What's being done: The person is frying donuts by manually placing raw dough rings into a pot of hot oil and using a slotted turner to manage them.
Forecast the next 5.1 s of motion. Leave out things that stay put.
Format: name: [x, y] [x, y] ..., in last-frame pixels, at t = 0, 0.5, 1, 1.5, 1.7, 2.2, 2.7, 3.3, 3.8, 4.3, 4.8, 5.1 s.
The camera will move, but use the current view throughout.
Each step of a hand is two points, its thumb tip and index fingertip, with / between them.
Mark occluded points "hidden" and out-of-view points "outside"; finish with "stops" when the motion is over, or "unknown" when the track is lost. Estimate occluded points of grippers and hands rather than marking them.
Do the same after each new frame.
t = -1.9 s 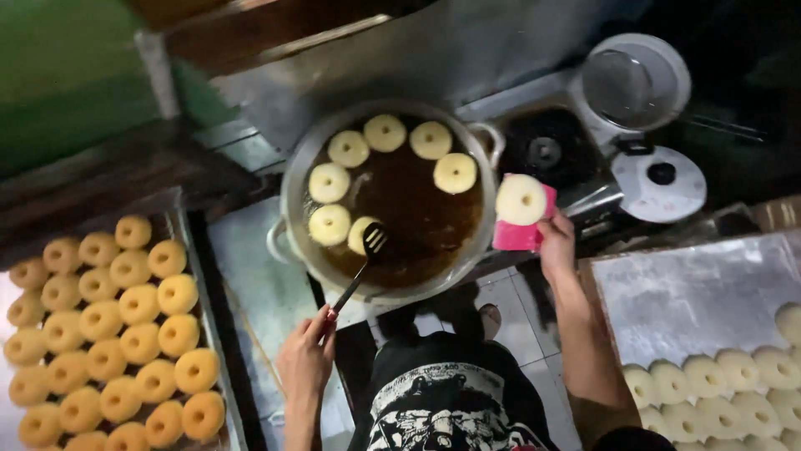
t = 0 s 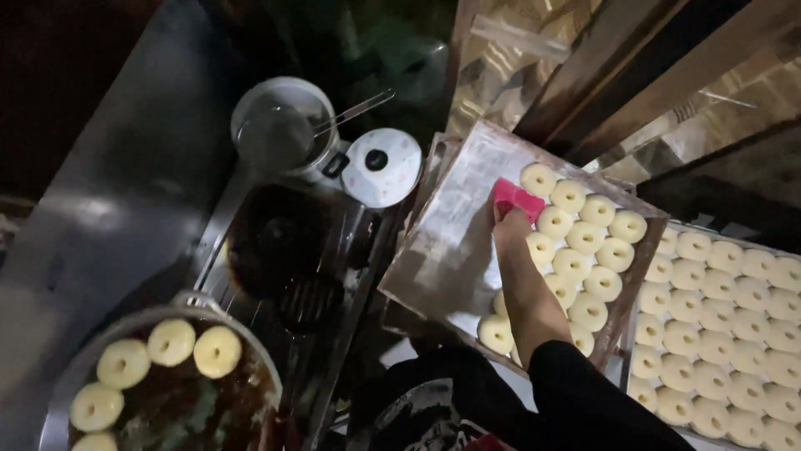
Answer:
black slotted turner with red handle: hidden hidden [216, 450] outside outside outside outside outside outside outside outside outside
pink plastic dough scraper: [517, 200] [518, 174] [461, 229] [306, 348] [261, 414] [266, 371] [448, 243] stops
raw dough ring: [538, 179] [541, 174] [470, 203] [280, 336] [225, 421] outside stops
raw dough ring: hidden hidden hidden hidden hidden hidden hidden hidden [499, 324] [455, 277] [251, 405] outside
right hand: [517, 207]/[517, 210] [529, 183]/[526, 184] [482, 217]/[481, 208] [327, 310]/[309, 302] [262, 369]/[252, 359] [296, 325]/[295, 318] [470, 222]/[471, 221] [468, 311]/[482, 308] [511, 336]/[496, 325] [453, 263]/[451, 257] [262, 387]/[250, 366] [229, 422]/[227, 408]

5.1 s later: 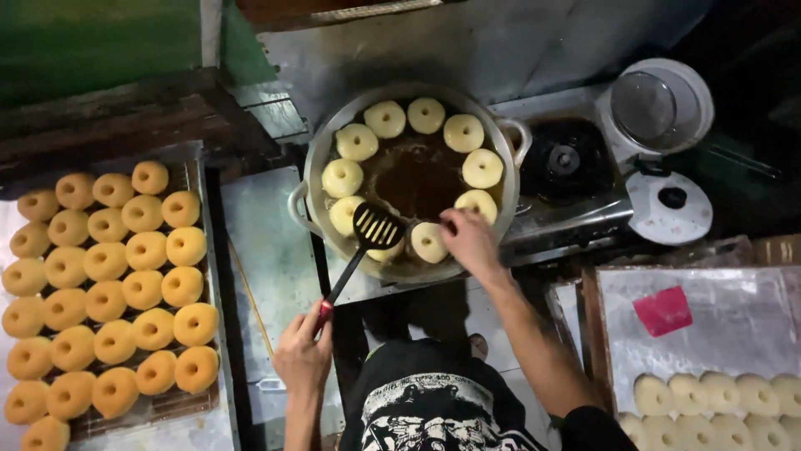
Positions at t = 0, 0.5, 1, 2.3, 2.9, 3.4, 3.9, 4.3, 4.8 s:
black slotted turner with red handle: [353, 263] [400, 258] [394, 259] [413, 278] [387, 259] [398, 261] [507, 282] [533, 285] [547, 254]
pink plastic dough scraper: [662, 311] [662, 311] [662, 311] [662, 311] [662, 311] [662, 311] [666, 307] [661, 311] [630, 372]
raw dough ring: hidden hidden [651, 394] [590, 296] [446, 240] stops
left hand: [330, 316]/[323, 300] [375, 292]/[371, 280] [376, 292]/[367, 285] [397, 320]/[386, 310] [371, 308]/[362, 293] [384, 304]/[373, 291] [481, 328]/[471, 307] [499, 320]/[497, 304] [505, 275]/[509, 258]
right hand: [441, 226]/[442, 218] [642, 301]/[640, 289] [639, 363]/[634, 381] [588, 292]/[583, 269] [471, 219]/[487, 213] [684, 310]/[696, 314] [647, 310]/[697, 316] [655, 308]/[666, 315] [619, 378]/[616, 386]

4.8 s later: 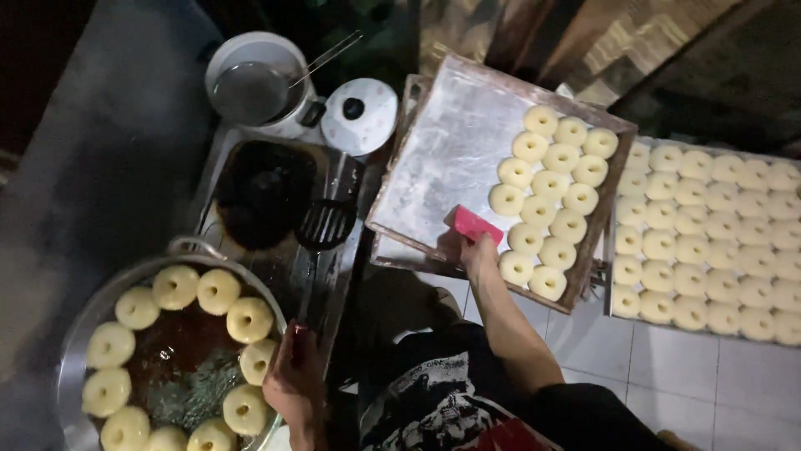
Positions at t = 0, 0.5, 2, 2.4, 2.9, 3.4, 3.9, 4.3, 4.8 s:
black slotted turner with red handle: [310, 282] [315, 276] [320, 295] [292, 321] outside outside [162, 429] [265, 312] [326, 265]
pink plastic dough scraper: [476, 227] [481, 209] [485, 195] [469, 210] [275, 295] [174, 343] [347, 194] [458, 199] [492, 200]
raw dough ring: [507, 199] [507, 199] [505, 196] [485, 197] [261, 272] [153, 392] stops
left hand: [307, 334]/[293, 323] [311, 325]/[298, 316] [320, 344]/[306, 335] [298, 372]/[283, 368] outside outside outside [272, 373]/[256, 361] [328, 314]/[314, 303]
right hand: [481, 233]/[490, 233] [501, 220]/[499, 229] [495, 207]/[510, 209] [483, 220]/[492, 201] [292, 264]/[275, 244] [190, 305]/[181, 297] [377, 175]/[375, 158] [461, 202]/[469, 200] [474, 211]/[497, 215]

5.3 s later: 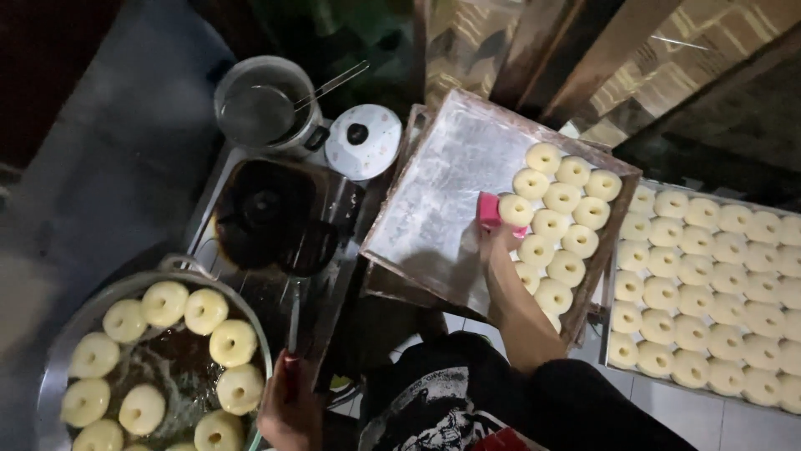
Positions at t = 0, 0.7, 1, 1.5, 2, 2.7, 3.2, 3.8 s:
black slotted turner with red handle: [297, 311] outside outside outside [167, 418] [267, 286] [230, 319] outside
pink plastic dough scraper: [494, 213] [367, 243] [272, 312] [219, 331] [425, 211] [511, 197] [508, 192] [407, 210]
raw dough ring: [516, 210] [349, 221] [237, 307] [182, 407] stops
raw dough ring: [531, 184] [531, 184] [531, 184] [531, 184] [531, 184] [531, 184] [530, 188] [399, 184]
left hand: [294, 361]/[282, 354] outside outside outside outside [266, 338]/[253, 331] [241, 374]/[223, 368] outside
right hand: [508, 214]/[516, 221] [377, 236]/[378, 213] [267, 297]/[256, 277] [223, 321]/[223, 317] [431, 219]/[436, 214] [507, 209]/[519, 212] [514, 189]/[525, 187] [417, 203]/[416, 191]

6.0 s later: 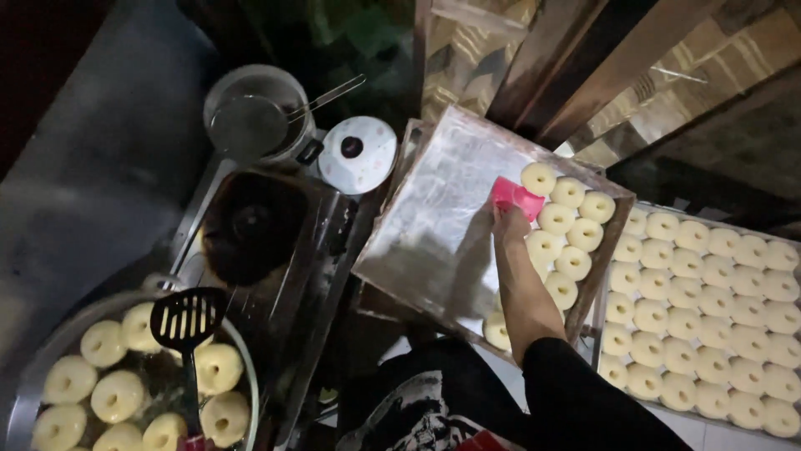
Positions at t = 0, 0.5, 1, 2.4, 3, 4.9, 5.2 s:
black slotted turner with red handle: hidden hidden [139, 436] outside [132, 427] [222, 363] [248, 355]
pink plastic dough scraper: [516, 199] [514, 180] [490, 198] [185, 282] [420, 185] [481, 212] [434, 240]
raw dough ring: [538, 178] [537, 180] [505, 184] [153, 364] stops
right hand: [493, 201]/[504, 214] [536, 200]/[531, 188] [491, 208]/[500, 214] [221, 252]/[223, 246] [448, 193]/[450, 182] [485, 220]/[486, 219] [443, 236]/[444, 240]

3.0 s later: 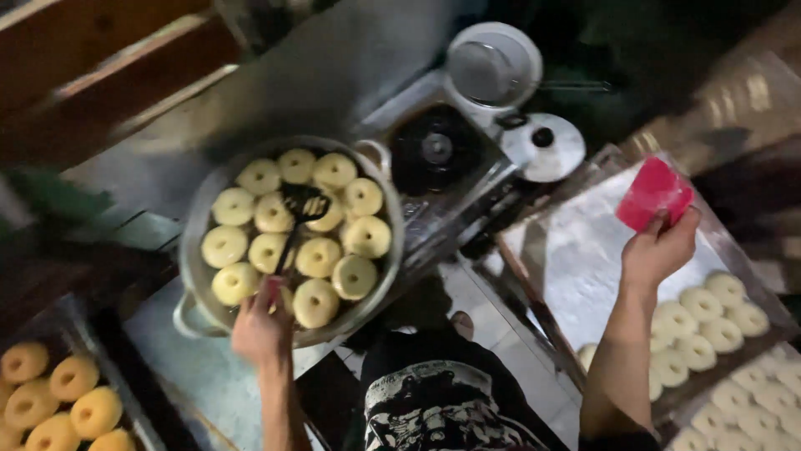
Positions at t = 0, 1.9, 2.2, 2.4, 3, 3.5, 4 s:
black slotted turner with red handle: [289, 244] [413, 236] [423, 244] [430, 252] [408, 288] [375, 341] outside
pink plastic dough scraper: [655, 195] [635, 258] [570, 257] [569, 250] [608, 236] [607, 243] [605, 294]
left hand: [276, 287]/[266, 275] [414, 294]/[396, 277] [422, 301]/[404, 285] [428, 305]/[410, 288] [411, 340]/[393, 327] [384, 398]/[363, 388] outside
right hand: [662, 218]/[673, 210] [622, 268]/[620, 269] [567, 260]/[564, 264] [556, 249]/[573, 249] [613, 250]/[621, 231] [596, 259]/[607, 246] [464, 354]/[458, 320]

